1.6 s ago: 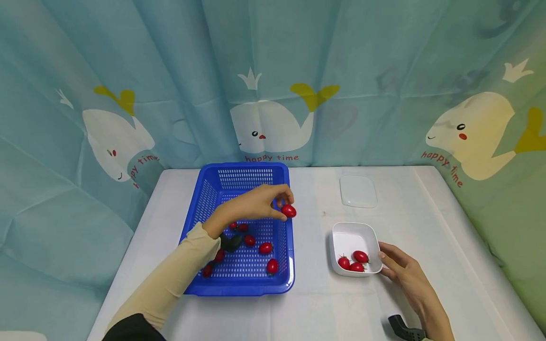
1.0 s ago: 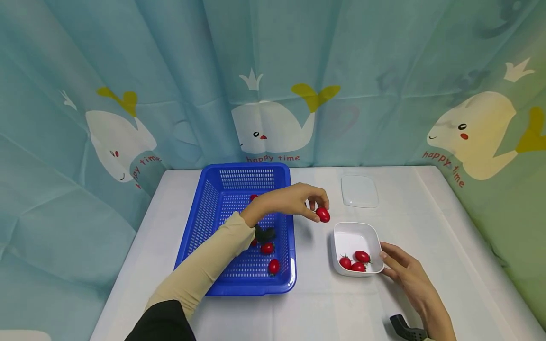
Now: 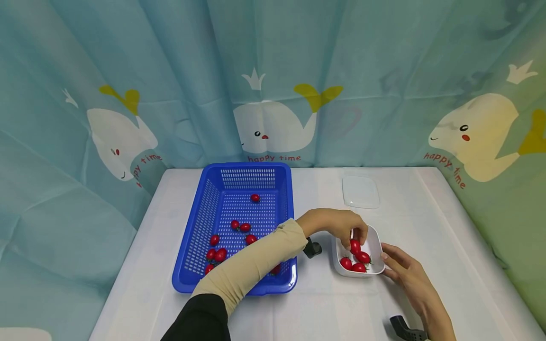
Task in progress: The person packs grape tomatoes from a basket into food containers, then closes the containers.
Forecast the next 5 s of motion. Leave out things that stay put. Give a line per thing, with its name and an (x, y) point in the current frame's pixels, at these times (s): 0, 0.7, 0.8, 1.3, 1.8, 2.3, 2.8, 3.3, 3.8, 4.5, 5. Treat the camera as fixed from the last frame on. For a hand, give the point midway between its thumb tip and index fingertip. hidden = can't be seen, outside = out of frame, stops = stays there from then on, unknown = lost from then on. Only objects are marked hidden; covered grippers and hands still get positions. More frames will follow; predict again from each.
left hand: (355, 248) (351, 255) (351, 256) (353, 254) (355, 242) (344, 215) (308, 197) (271, 194) (259, 192) (257, 199) (258, 200)

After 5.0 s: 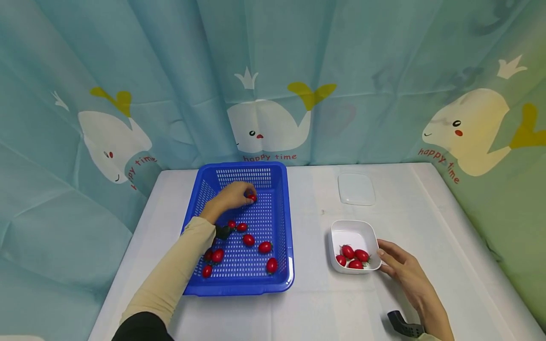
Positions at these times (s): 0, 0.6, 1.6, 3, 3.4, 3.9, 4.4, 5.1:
red grape tomato: (253, 198) (258, 192) (281, 191) (346, 223) (356, 237) (359, 241) (353, 247) (352, 251)
left hand: (255, 199) (260, 194) (283, 193) (348, 226) (358, 239) (360, 244) (354, 244) (355, 250)

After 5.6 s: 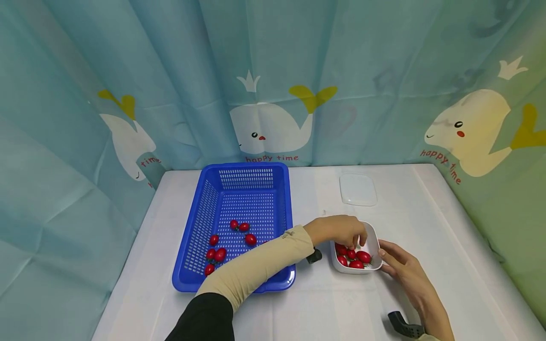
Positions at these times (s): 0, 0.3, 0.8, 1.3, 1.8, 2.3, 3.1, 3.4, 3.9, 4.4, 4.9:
red grape tomato: (234, 224) (234, 224) (234, 224) (234, 224) (234, 224) (234, 224) (234, 224) (234, 224) (237, 220) (244, 213) (263, 205)
left hand: (357, 248) (357, 245) (342, 231) (319, 219) (288, 210) (257, 212) (234, 223) (233, 225) (236, 223) (243, 216) (263, 207)

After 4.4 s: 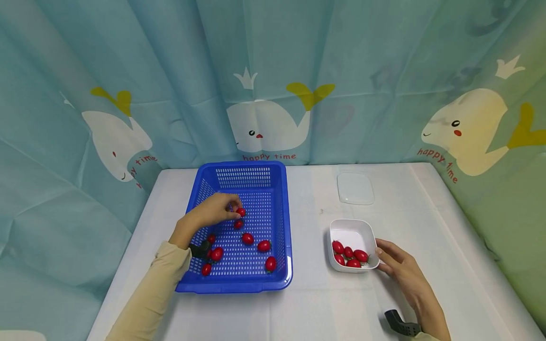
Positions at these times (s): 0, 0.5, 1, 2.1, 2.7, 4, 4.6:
red grape tomato: (241, 212) (260, 204) (289, 200) (370, 210) (367, 228) (353, 243) (353, 245)
left hand: (240, 215) (260, 206) (288, 202) (369, 212) (366, 230) (353, 245) (353, 242)

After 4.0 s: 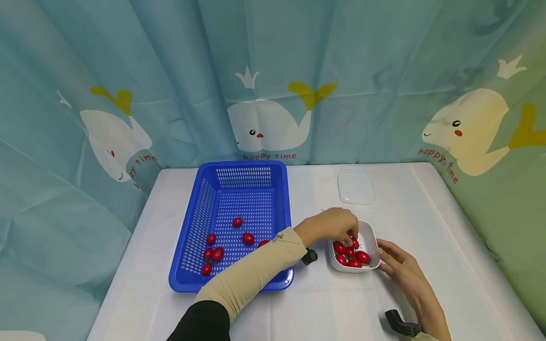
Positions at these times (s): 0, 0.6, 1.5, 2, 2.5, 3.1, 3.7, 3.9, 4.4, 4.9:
red grape tomato: (237, 223) (237, 223) (237, 223) (237, 223) (237, 223) (237, 223) (237, 223) (238, 221) (240, 217) (252, 206)
left hand: (354, 245) (354, 242) (352, 236) (326, 223) (288, 210) (249, 211) (242, 221) (241, 222) (242, 217) (254, 207)

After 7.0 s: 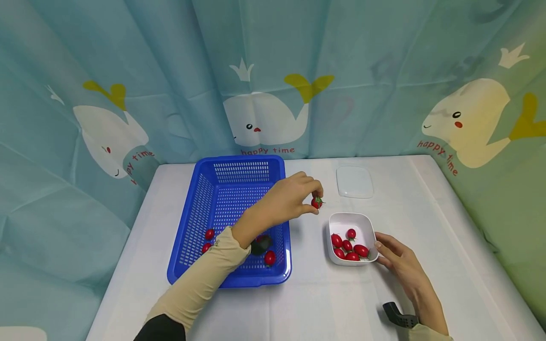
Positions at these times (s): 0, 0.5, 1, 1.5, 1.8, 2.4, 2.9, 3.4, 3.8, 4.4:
red grape tomato: (317, 203) (331, 208) (343, 217) (348, 224) (345, 230) hidden hidden (342, 236) stops
left hand: (320, 207) (335, 214) (350, 221) (349, 230) (347, 233) (348, 235) (349, 236) (350, 234) (336, 225) (315, 217)

